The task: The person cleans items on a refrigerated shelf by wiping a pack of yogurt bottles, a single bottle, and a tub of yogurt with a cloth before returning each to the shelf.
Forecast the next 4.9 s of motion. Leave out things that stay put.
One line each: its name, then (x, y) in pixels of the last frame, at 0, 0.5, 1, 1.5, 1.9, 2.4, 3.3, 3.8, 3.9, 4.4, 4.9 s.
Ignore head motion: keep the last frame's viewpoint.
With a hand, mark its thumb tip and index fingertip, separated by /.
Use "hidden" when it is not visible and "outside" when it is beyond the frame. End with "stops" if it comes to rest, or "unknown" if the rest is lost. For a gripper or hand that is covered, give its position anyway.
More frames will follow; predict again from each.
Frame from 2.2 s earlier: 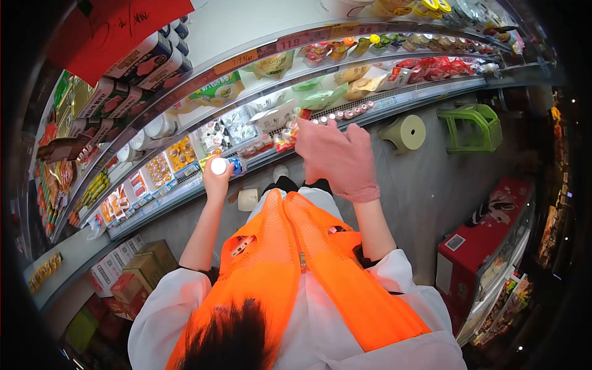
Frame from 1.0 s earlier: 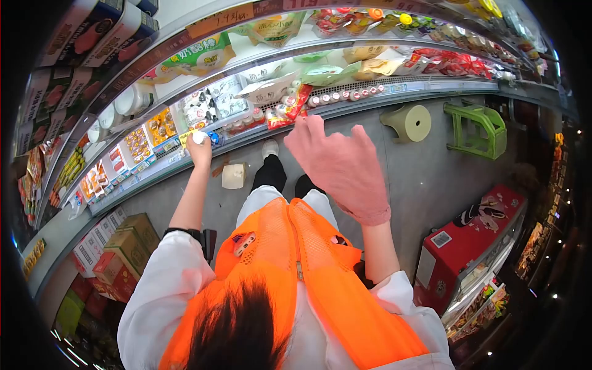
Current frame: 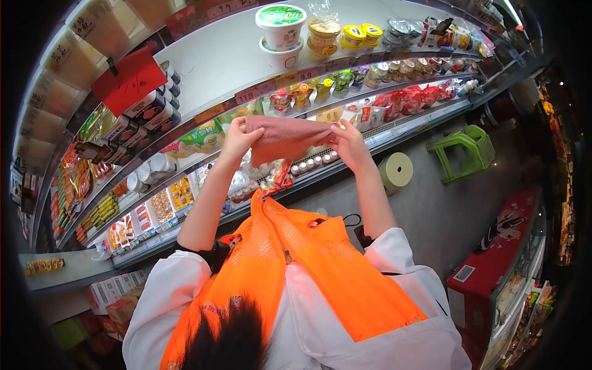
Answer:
pink cleaning cloth: (287, 137) (364, 119) (394, 135) (421, 168) (396, 131) (350, 89) (403, 95) (455, 94) (447, 97) (420, 109) (429, 97)
white yogurt tub with green lid: (281, 26) (281, 26) (281, 26) (283, 27) (276, 27) (295, 64) (376, 80) (409, 102) (410, 94) (384, 86) (403, 63)
left hand: (263, 127)/(253, 118) (326, 88)/(318, 89) (330, 67)/(311, 66) (298, 33)/(258, 19) (291, 38)/(251, 20) (303, 95)/(263, 48) (380, 98)/(377, 68) (415, 129)/(390, 80) (423, 121)/(384, 75) (387, 88)/(362, 80) (417, 81)/(361, 49)
right hand: (334, 128)/(332, 118) (397, 111)/(389, 111) (385, 144)/(379, 136) (403, 159)/(403, 144) (376, 133)/(375, 114) (332, 87)/(333, 73) (386, 120)/(387, 70) (445, 119)/(427, 69) (432, 106)/(416, 71) (401, 123)/(396, 83) (405, 99)/(409, 56)

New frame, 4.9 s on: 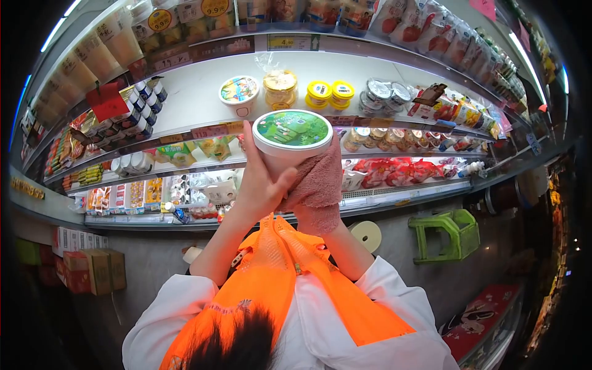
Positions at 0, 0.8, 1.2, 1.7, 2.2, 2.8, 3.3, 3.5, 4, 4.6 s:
pink cleaning cloth: (317, 188) (322, 182) (339, 211) (344, 199) (292, 186) (280, 212) (256, 190) (291, 173) (287, 201) (341, 232)
white yogurt tub with green lid: (291, 142) (295, 132) (300, 163) (298, 157) (245, 88) (239, 121) (208, 130) (183, 144) (223, 178) (320, 211)
left hand: (295, 167)/(246, 122) (301, 169)/(260, 113) (274, 172)/(268, 109) (279, 186)/(278, 134) (183, 98)/(229, 62) (243, 143)/(242, 121) (236, 150)/(189, 120) (201, 162)/(164, 139) (228, 202)/(210, 165) (322, 204)/(321, 201)
right hand: (272, 185)/(313, 132) (290, 162)/(319, 125) (321, 154)/(323, 135) (321, 177)/(343, 142) (262, 188)/(271, 161) (263, 214)/(263, 200) (242, 174)/(239, 166) (283, 168)/(274, 165) (279, 190)/(275, 188) (323, 219)/(331, 204)

